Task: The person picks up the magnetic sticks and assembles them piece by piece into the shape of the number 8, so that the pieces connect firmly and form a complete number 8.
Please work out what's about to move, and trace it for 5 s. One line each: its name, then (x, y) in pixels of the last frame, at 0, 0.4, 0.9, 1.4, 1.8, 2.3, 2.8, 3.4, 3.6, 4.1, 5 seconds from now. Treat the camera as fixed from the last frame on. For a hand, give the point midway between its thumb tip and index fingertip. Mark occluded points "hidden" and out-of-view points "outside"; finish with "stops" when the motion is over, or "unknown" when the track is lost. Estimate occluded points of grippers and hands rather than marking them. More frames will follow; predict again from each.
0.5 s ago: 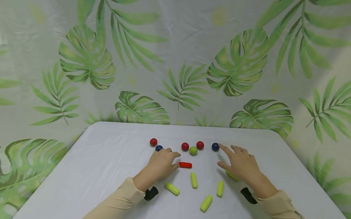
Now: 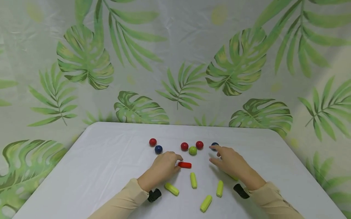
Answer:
red magnetic stick: (185, 165) (185, 165) (185, 165) (185, 165) (185, 165) (185, 165) (185, 164) (184, 161) (183, 160) (183, 159) (186, 158)
lime green ball: (192, 151) (192, 151) (192, 151) (192, 151) (192, 150) (192, 150) (192, 150) (197, 154) (199, 155) (200, 156) (199, 158)
lime yellow magnetic stick: (220, 189) (220, 189) (220, 189) (220, 189) (220, 189) (220, 189) (220, 189) (221, 189) (223, 192) (225, 195) (225, 195)
left hand: (183, 164) (183, 164) (183, 164) (183, 164) (184, 165) (183, 164) (183, 164) (182, 161) (183, 161) (183, 159) (186, 157)
right hand: (211, 154) (205, 152) (200, 152) (197, 150) (196, 150) (194, 150) (194, 150) (198, 154) (200, 156) (200, 156) (200, 158)

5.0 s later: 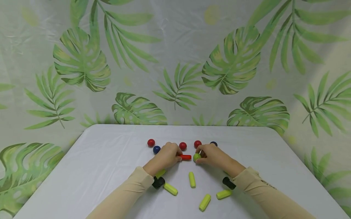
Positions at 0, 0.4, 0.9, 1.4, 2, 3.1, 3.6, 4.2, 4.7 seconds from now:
left hand: (184, 157) (186, 157) (186, 156) (186, 156) (185, 155) (168, 139) (160, 135) (154, 135) (155, 137)

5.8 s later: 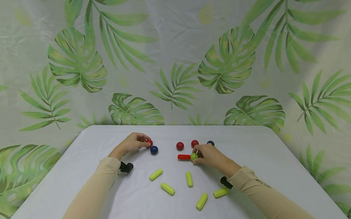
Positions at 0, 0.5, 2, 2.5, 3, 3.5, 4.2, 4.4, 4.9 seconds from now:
red ball: (149, 143) (146, 142) (172, 158) stops
left hand: (153, 142) (151, 141) (175, 158) stops

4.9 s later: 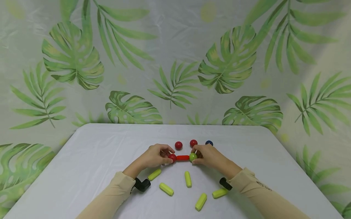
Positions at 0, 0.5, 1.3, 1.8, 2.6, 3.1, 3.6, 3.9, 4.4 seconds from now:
lime yellow magnetic stick: (188, 179) (188, 179) (188, 179) (188, 179) (186, 179) (178, 175) (174, 171) stops
right hand: (194, 159) (195, 159) (196, 171) (189, 176) (188, 179) (179, 174) (176, 171) stops

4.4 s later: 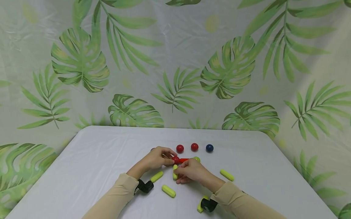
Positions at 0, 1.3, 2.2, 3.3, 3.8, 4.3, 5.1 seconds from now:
right hand: (177, 172) (177, 171) (179, 171) (200, 155) (209, 147) (211, 145) (211, 148)

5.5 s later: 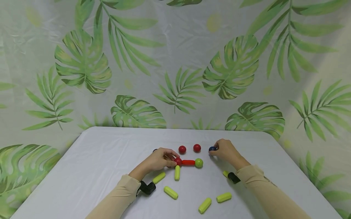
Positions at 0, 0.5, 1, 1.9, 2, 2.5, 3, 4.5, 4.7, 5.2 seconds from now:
dark blue ball: (212, 150) (211, 152) (207, 156) (195, 171) (194, 173) (187, 180) (181, 182) (178, 182) stops
right hand: (215, 151) (214, 153) (209, 158) (197, 173) (196, 175) (188, 181) (183, 184) (182, 183) (184, 185) (178, 195)

